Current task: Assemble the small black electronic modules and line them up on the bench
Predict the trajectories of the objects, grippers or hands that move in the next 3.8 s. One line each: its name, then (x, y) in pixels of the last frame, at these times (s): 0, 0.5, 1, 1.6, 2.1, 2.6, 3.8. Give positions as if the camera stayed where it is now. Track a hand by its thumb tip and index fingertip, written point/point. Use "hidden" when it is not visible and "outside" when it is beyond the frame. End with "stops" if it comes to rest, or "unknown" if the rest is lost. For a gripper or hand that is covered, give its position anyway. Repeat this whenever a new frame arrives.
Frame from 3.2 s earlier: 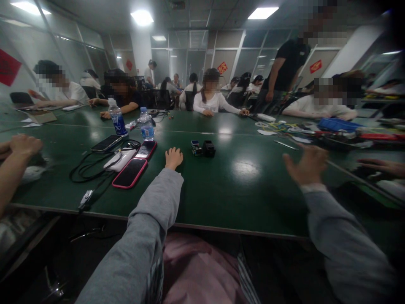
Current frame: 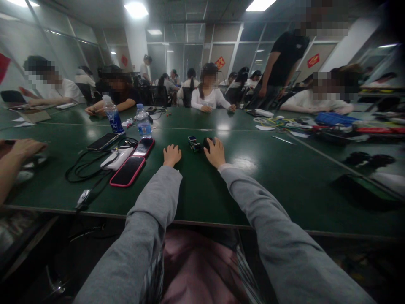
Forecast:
black plastic casing: (207, 144) (212, 142) (211, 143) (211, 145) (303, 159) hidden (305, 159)
right hand: (206, 148)/(208, 139) (214, 144)/(217, 142) (214, 144)/(216, 142) (214, 150)/(217, 142) (303, 153)/(313, 158) unknown

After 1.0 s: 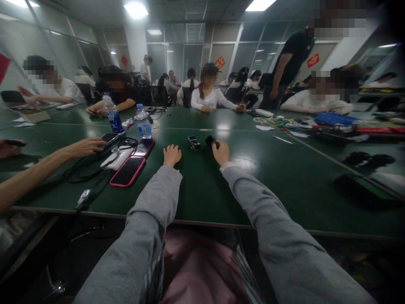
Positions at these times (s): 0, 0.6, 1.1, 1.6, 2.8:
black plastic casing: (211, 143) (211, 145) (303, 158) hidden (305, 158)
right hand: (214, 144)/(216, 142) (214, 150)/(217, 141) (303, 152)/(313, 158) unknown

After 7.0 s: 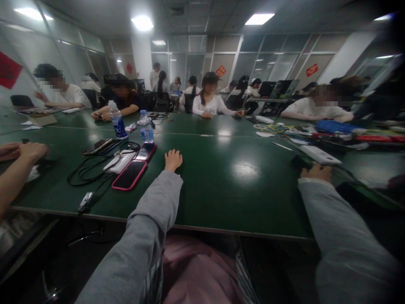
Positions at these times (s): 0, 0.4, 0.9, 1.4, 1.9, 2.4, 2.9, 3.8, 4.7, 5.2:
black plastic casing: hidden hidden hidden hidden hidden (197, 154) (198, 153) (203, 152) (201, 150) (203, 140)
circuit module with small screen: hidden hidden hidden hidden hidden hidden (199, 148) (203, 148) (201, 145) (203, 136)
black plastic casing: hidden hidden hidden hidden hidden (189, 153) (189, 152) (186, 150) (182, 147) hidden
circuit module with small screen: hidden hidden hidden hidden hidden (189, 149) (190, 148) (187, 145) (182, 143) hidden
left hand: (181, 155)/(179, 151) (181, 155)/(179, 151) (181, 155)/(179, 151) (181, 155)/(179, 151) (181, 155)/(179, 151) (185, 150)/(184, 150) (183, 147)/(182, 149) (186, 154)/(188, 146) (184, 151)/(183, 144) (190, 138)/(190, 139)
right hand: (304, 168)/(315, 165) (299, 170)/(315, 168) (313, 176)/(335, 175) unknown

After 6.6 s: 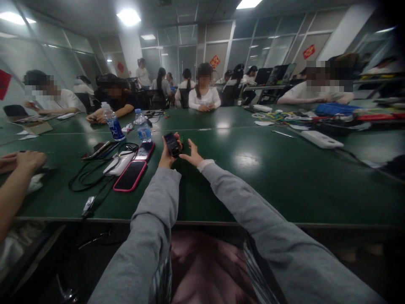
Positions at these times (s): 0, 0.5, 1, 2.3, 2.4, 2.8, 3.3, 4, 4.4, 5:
black plastic casing: (171, 144) (178, 147) (181, 146) (234, 143) (234, 143) (238, 145) stops
circuit module with small screen: hidden hidden hidden (179, 150) (179, 150) (179, 149) (178, 147) (220, 138) (223, 140) (224, 143)
left hand: (168, 134)/(178, 133) (172, 136)/(182, 134) (173, 136)/(185, 135) (172, 138)/(181, 136) (172, 138)/(182, 136) (173, 139)/(181, 136) (174, 138)/(183, 136) (177, 139)/(181, 135) (173, 140)/(175, 137) (168, 143)/(168, 140)
right hand: (180, 158)/(187, 140) (185, 162)/(181, 158) (175, 155)/(188, 140) (231, 145)/(238, 139) (231, 145)/(237, 140) (230, 138)/(239, 130) (175, 155)/(182, 140) (216, 143)/(219, 135) (219, 145)/(222, 138) (180, 152)/(180, 143)

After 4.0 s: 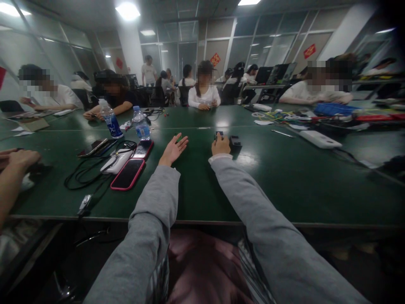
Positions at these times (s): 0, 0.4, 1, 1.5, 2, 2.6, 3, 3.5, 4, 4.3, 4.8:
black plastic casing: hidden (179, 143) (179, 143) (184, 145) (179, 136) (184, 139) (189, 140) (191, 138) (191, 138) (187, 141) (177, 142)
left hand: (176, 137)/(180, 133) (172, 138)/(173, 135) (166, 141)/(167, 138) (168, 140)/(170, 137) (175, 132)/(182, 135) (184, 138)/(182, 138) (189, 140)/(187, 139) (189, 146)/(187, 138) (189, 145)/(187, 138) (177, 133)/(188, 138) (168, 136)/(184, 136)
right hand: (216, 141)/(219, 133) (218, 143)/(222, 136) (179, 150)/(179, 142) (184, 151)/(186, 142) (186, 136)/(186, 139) (191, 139)/(193, 141) (188, 146)/(191, 142) (191, 145)/(195, 140) (193, 142)/(195, 140) (189, 140)/(189, 143) (178, 146)/(185, 139)

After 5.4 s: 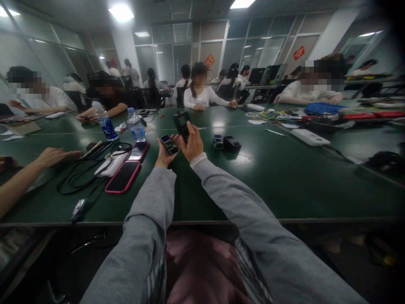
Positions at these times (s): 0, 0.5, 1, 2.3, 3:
black plastic casing: (182, 125) (200, 142) stops
circuit module with small screen: (169, 144) (171, 146) (171, 144) (183, 141) (186, 144)
left hand: (159, 138)/(173, 135) (160, 137)/(175, 135) (162, 137)/(177, 136) (165, 140)/(169, 139) (168, 141)/(172, 140)
right hand: (182, 138)/(185, 123) (199, 146)/(202, 141) (176, 145)/(178, 134) (182, 148)/(184, 139) (209, 139)/(211, 128)

